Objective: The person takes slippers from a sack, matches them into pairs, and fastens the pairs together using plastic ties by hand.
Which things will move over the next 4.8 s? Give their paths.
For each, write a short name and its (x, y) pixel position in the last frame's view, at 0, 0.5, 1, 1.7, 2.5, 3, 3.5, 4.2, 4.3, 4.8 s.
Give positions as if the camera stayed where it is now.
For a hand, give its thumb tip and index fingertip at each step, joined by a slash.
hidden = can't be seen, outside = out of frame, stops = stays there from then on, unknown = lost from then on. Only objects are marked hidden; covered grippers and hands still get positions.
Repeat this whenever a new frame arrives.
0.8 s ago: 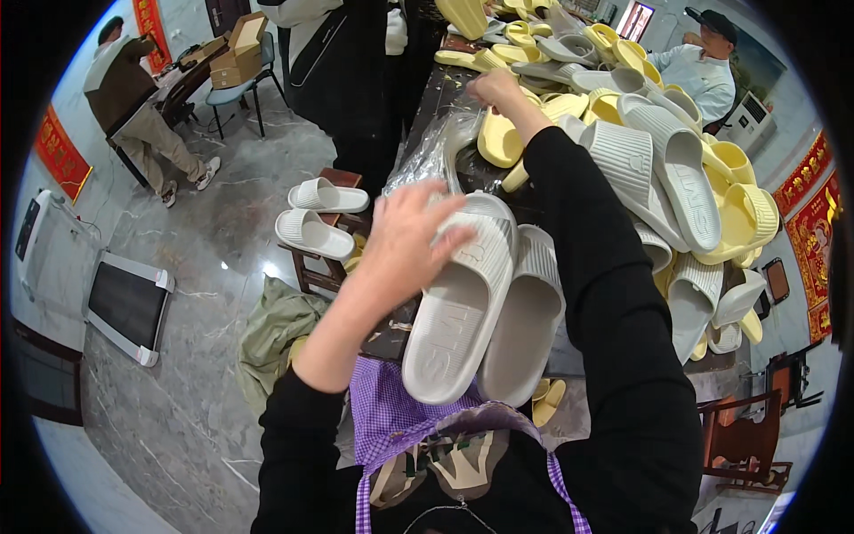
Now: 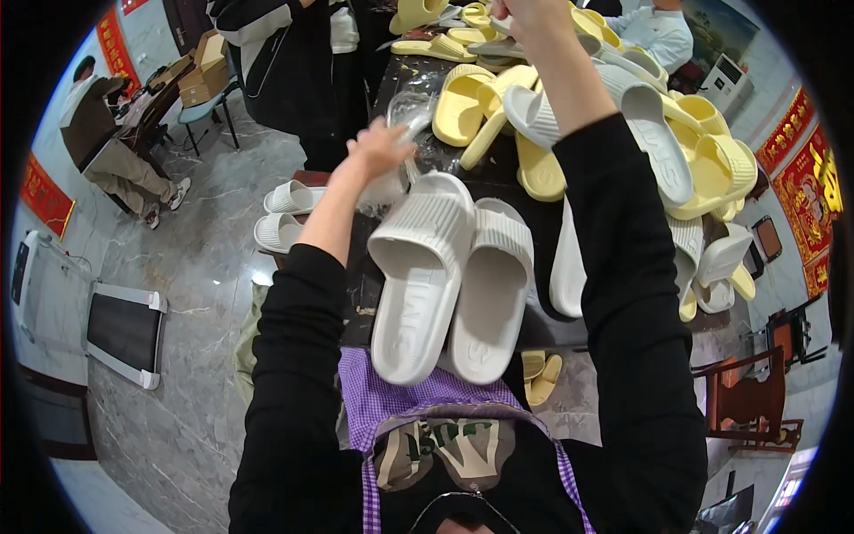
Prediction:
light grey slipper: (422, 274) (422, 274) (422, 274) (422, 274) (422, 274) (422, 274) (422, 274) (396, 276) (397, 278) (426, 278)
light grey slipper: (491, 290) (491, 290) (491, 290) (491, 290) (491, 290) (491, 290) (491, 290) (496, 276) (501, 269) (517, 269)
thin clear plastic tie: hidden (503, 200) (499, 260) (493, 299) (489, 281) (494, 314) (495, 305) (318, 297) hidden hidden
left hand: (408, 148)/(399, 130) (479, 218)/(483, 207) (482, 234)/(494, 227) (460, 273)/(468, 286) (491, 283)/(494, 287) (489, 286)/(494, 282) (494, 300)/(494, 299) (325, 305)/(328, 301) (327, 305)/(331, 302) (289, 355)/(290, 348)
right hand: outside (534, 194)/(519, 204) (514, 270)/(506, 277) (524, 312)/(521, 305) (536, 283)/(532, 268) (497, 342)/(494, 344) (492, 336)/(492, 348) (534, 240)/(534, 215) (546, 231)/(544, 205) (546, 233)/(540, 200)

